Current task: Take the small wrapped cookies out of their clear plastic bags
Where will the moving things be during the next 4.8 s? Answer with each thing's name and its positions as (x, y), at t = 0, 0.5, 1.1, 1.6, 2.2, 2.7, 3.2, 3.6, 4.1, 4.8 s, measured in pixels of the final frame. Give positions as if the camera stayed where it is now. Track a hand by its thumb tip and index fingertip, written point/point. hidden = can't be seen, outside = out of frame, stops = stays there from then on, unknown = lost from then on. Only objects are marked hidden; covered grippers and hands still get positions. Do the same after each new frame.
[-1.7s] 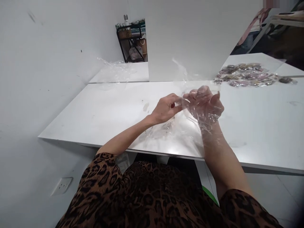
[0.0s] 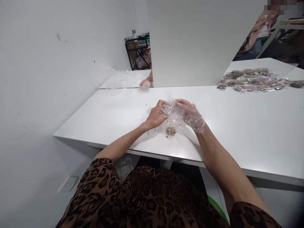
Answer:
clear plastic bag: (177, 114) (128, 75) (122, 66) (122, 66) hidden hidden hidden hidden hidden hidden
clear plastic bag: (146, 84) (146, 84) (148, 87) (152, 87) (171, 102) (177, 105) (180, 116) (169, 106) (157, 104) (167, 108)
wrapped golden cookie: hidden hidden hidden hidden hidden (164, 116) (164, 117) (165, 118) (160, 113) (158, 118)
wrapped golden cookie: hidden hidden hidden hidden hidden (171, 115) (168, 115) (166, 114) (164, 114) (168, 117)
left hand: (171, 115)/(168, 107) (131, 81)/(128, 79) (155, 88)/(151, 85) (152, 91)/(150, 87) (159, 103)/(163, 104) (165, 110)/(167, 110) unknown
right hand: (175, 103)/(175, 103) (178, 101)/(176, 100) (171, 104)/(169, 106) (170, 103)/(170, 106) (173, 104)/(178, 97) (196, 92)/(191, 84) (206, 91)/(198, 86) (190, 95)/(197, 84) (164, 113)/(166, 113) (195, 97)/(195, 102)

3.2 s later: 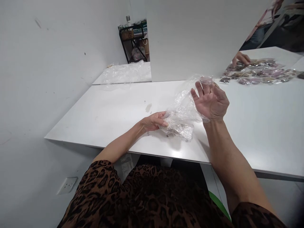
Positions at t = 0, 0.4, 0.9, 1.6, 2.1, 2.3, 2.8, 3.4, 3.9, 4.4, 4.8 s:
clear plastic bag: (183, 114) (171, 104) (156, 102) (167, 106) (159, 96) (162, 89) (169, 103) (177, 99) (174, 100) (166, 102) (172, 71)
wrapped golden cookie: (165, 115) (165, 116) (160, 110) (158, 116) (152, 108) (155, 105) (166, 120) (163, 126) stops
wrapped golden cookie: (169, 112) (167, 112) (164, 111) (169, 114) (157, 106) (162, 103) (165, 114) (177, 110) (168, 106) (154, 117) (154, 117)
right hand: (213, 85)/(203, 80) (194, 91)/(201, 77) (164, 111)/(167, 110) (198, 92)/(198, 97) (200, 89)/(195, 96) (196, 90)/(191, 94) (191, 90)/(192, 97) (204, 88)/(206, 93) (205, 92)/(207, 95) (206, 91)/(209, 93) (241, 68)/(253, 64)

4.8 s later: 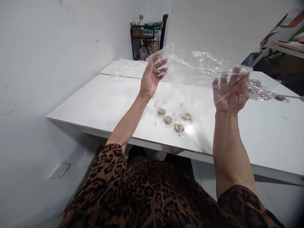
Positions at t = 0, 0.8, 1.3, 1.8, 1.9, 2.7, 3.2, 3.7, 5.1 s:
clear plastic bag: (197, 70) (151, 86) (129, 52) (132, 68) hidden hidden hidden hidden hidden
wrapped golden cookie: (179, 128) (179, 128) (179, 128) (179, 128) (179, 128) (184, 127) (211, 126) hidden hidden
wrapped golden cookie: (187, 117) (187, 117) (187, 117) (188, 116) (192, 116) (187, 123) (216, 122) hidden hidden
wrapped golden cookie: (168, 120) (168, 120) (168, 120) (168, 120) (168, 120) (168, 120) (168, 120) (168, 120) (170, 114)
wrapped golden cookie: (161, 111) (161, 111) (161, 111) (164, 111) (163, 111) (162, 111) (162, 109) (162, 107) (171, 107)
left hand: (148, 62)/(159, 56) (146, 71)/(143, 76) (127, 56)/(123, 56) (168, 111)/(168, 109) (168, 112)/(167, 109) (166, 112)/(165, 108) (165, 111)/(165, 108) (165, 109)/(166, 108) (174, 104)/(174, 102)
right hand: (242, 79)/(252, 77) (197, 106)/(197, 104) (196, 110)/(196, 110) (184, 117)/(188, 115) (186, 117)/(195, 119) (180, 128)/(183, 121) (208, 123)/(219, 129) (247, 75)/(252, 80) (169, 111)/(177, 110)

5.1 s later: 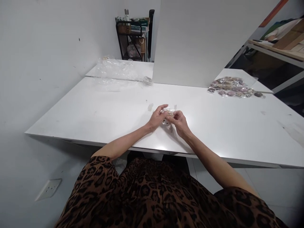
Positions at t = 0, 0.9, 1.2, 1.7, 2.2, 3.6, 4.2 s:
clear plastic bag: (147, 80) (147, 80) (147, 80) (147, 80) (148, 80) (168, 100) (173, 103)
wrapped dark cookie: (147, 80) (147, 80) (147, 80) (147, 80) hidden (160, 107) (166, 106)
left hand: (169, 110)/(169, 106) (170, 116)/(174, 109) (169, 114)/(173, 109) (152, 94)/(153, 89) (148, 82)/(149, 80) (164, 102)/(158, 103) (160, 97)/(162, 102)

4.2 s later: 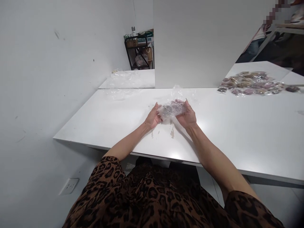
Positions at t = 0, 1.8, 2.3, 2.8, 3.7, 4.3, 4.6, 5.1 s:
clear plastic bag: (172, 108) (169, 121) (177, 115) (174, 119) (166, 114) (164, 79) (167, 61) (181, 51)
wrapped dark cookie: (167, 111) hidden (175, 117) (175, 114) (171, 123) (175, 123) (174, 126) (172, 132)
left hand: (159, 103)/(162, 106) (160, 102)/(165, 107) (158, 103)/(159, 101) unknown
right hand: (185, 99)/(178, 101) (176, 118)/(180, 119) (201, 97)/(202, 102) (201, 97)/(200, 100) (174, 126)/(175, 123) (184, 124)/(184, 122) (193, 119)/(191, 117) (171, 115)/(179, 100)

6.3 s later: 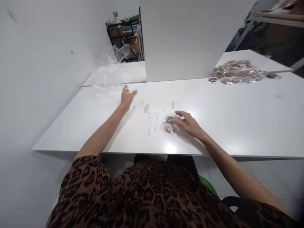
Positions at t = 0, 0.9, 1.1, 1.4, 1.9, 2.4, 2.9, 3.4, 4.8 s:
wrapped dark cookie: (170, 124) (233, 73) hidden hidden hidden hidden hidden hidden hidden
clear plastic bag with cookie: hidden hidden hidden hidden hidden hidden (140, 87) (140, 87) (165, 100)
left hand: (136, 90)/(130, 86) (165, 111)/(165, 107) (165, 111)/(166, 107) (165, 112)/(167, 108) (166, 111)/(167, 110) (161, 109)/(163, 108) (163, 110)/(165, 111) (161, 108)/(163, 108) (159, 102)/(155, 95)
right hand: (172, 120)/(172, 113) (237, 71)/(236, 72) (223, 70)/(224, 73) (186, 98)/(188, 99) (175, 101)/(176, 103) (191, 95)/(193, 96) (222, 80)/(221, 81) (213, 82)/(210, 83) (165, 97)/(170, 99)

